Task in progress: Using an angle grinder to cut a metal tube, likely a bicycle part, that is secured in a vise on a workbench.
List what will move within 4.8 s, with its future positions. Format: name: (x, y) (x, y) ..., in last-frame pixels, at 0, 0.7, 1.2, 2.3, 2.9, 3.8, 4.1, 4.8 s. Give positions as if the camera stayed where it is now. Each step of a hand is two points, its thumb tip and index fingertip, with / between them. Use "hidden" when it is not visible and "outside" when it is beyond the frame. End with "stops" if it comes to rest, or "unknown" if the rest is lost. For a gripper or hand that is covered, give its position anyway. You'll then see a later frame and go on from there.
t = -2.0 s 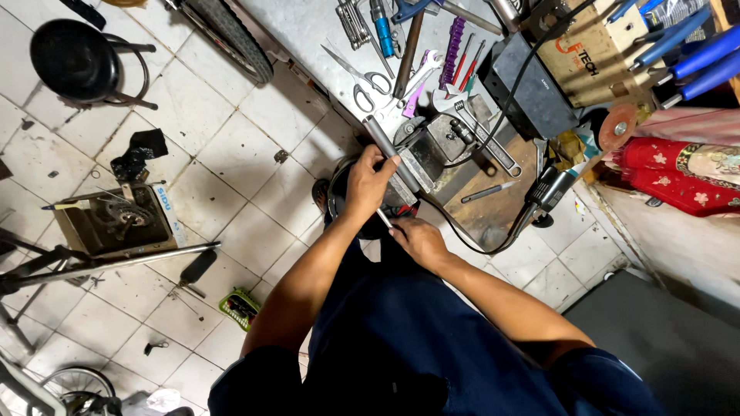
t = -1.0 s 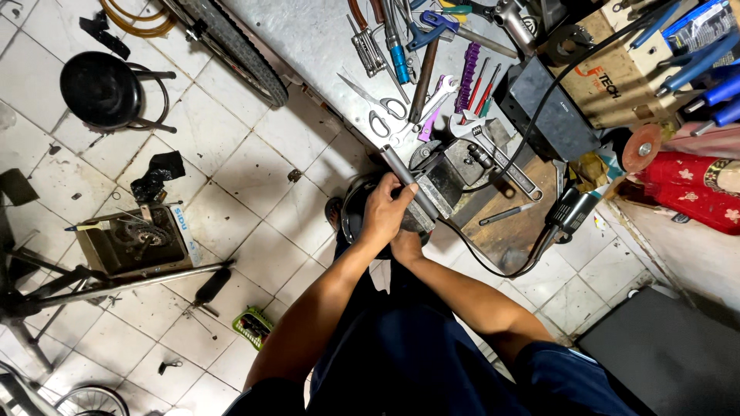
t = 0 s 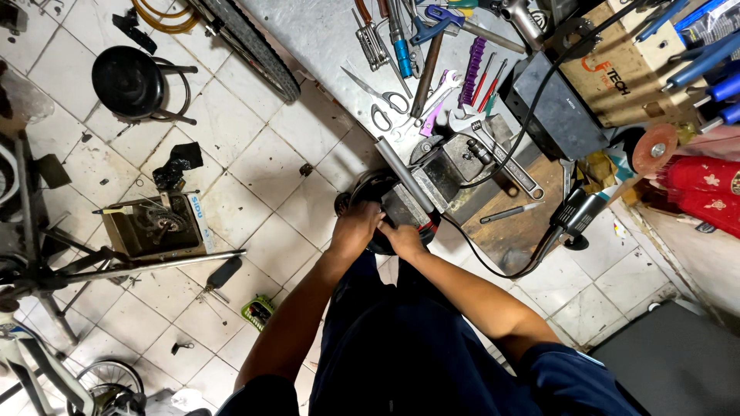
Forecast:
steel vise handle: (379, 223) (376, 220) (387, 236) (389, 240) (388, 240) (404, 246) (402, 245) (402, 239)
left hand: (377, 208)/(370, 203) (353, 234)/(361, 239) (387, 227)/(396, 226) (411, 236)/(405, 236) (415, 243)/(402, 234) (415, 246)/(405, 240) stops
right hand: (375, 224)/(388, 236) (362, 217)/(359, 215) (393, 247)/(383, 239) (385, 251)/(394, 257) (386, 254)/(390, 255) (397, 259)/(393, 253) (402, 261)/(394, 248) (408, 269)/(401, 242)

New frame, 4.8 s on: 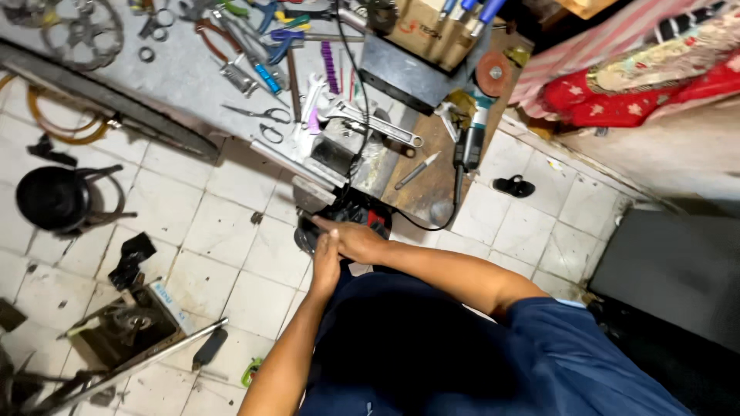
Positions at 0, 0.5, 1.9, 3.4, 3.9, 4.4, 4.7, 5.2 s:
teal angle grinder: (479, 119) (483, 114) (399, 142) (304, 171) (277, 184) (269, 179) stops
left hand: (334, 226)/(336, 231) (325, 240)/(329, 241) (381, 259)/(355, 221) (369, 261)/(351, 232) (306, 189)/(288, 184) (300, 180)/(282, 183) stops
right hand: (326, 243)/(313, 223) (451, 148)/(482, 142) (421, 205)/(382, 188) (325, 207)/(320, 207) (300, 218)/(306, 191) (291, 213)/(295, 189) stops

